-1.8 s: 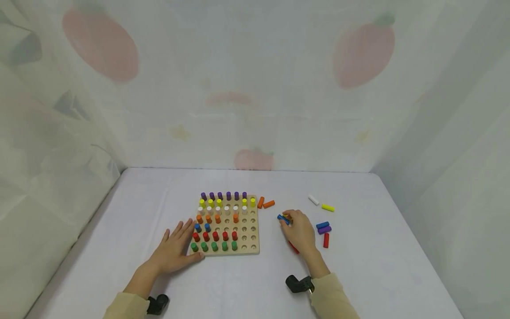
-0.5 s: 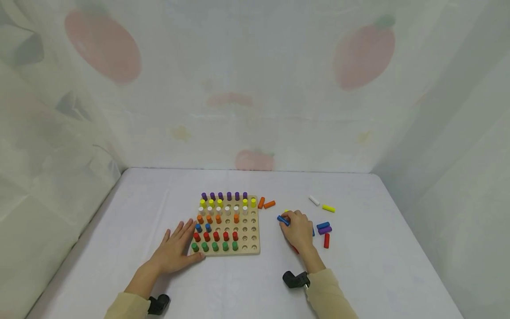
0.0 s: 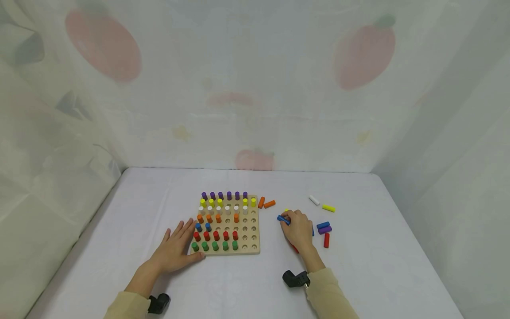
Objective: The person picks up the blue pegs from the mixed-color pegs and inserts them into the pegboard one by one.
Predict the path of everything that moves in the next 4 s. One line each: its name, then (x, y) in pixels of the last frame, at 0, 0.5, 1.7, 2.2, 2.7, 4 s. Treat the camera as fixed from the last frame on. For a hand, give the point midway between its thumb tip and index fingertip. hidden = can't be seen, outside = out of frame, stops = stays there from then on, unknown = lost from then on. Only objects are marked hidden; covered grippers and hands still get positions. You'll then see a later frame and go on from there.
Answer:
blue wooden peg: (284, 220) (284, 217) (272, 213) (264, 212) (255, 212) (234, 217)
right hand: (276, 220) (275, 218) (263, 213) (256, 212) (248, 213) (228, 215)

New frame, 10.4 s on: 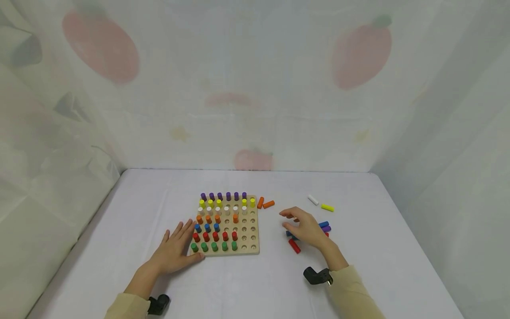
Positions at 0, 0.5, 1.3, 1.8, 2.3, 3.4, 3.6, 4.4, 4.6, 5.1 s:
blue wooden peg: (289, 233) (289, 233) (292, 232) (291, 232) (291, 227) (292, 224) (292, 223) (287, 218) (285, 218) (276, 217)
right hand: (276, 221) (283, 225) (287, 232) (287, 231) (285, 229) (286, 227) (286, 226) (281, 221) (279, 221) (270, 219)

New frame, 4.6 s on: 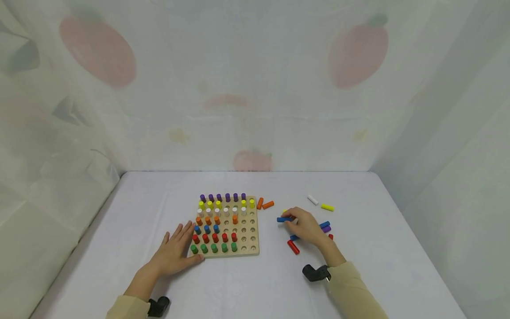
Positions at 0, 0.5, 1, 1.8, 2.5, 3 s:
blue wooden peg: (284, 219) (276, 217) (267, 217) (256, 220) (247, 220) (240, 222)
right hand: (278, 221) (269, 219) (260, 220) (249, 221) (239, 221) (233, 221)

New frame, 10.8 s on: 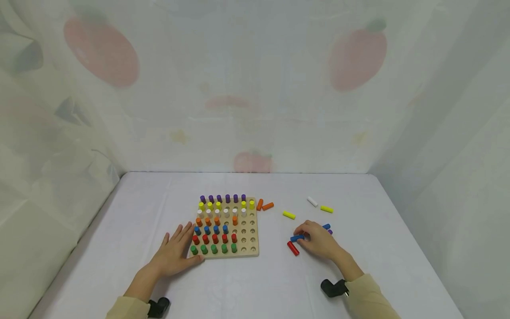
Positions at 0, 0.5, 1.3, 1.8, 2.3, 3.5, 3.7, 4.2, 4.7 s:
blue wooden peg: (297, 237) (297, 237) (294, 232) (288, 229) (279, 225) (258, 225) (253, 225) (247, 224) (242, 226)
right hand: (291, 239) (291, 240) (288, 235) (282, 231) (272, 228) (250, 227) (246, 227) (238, 226) (234, 228)

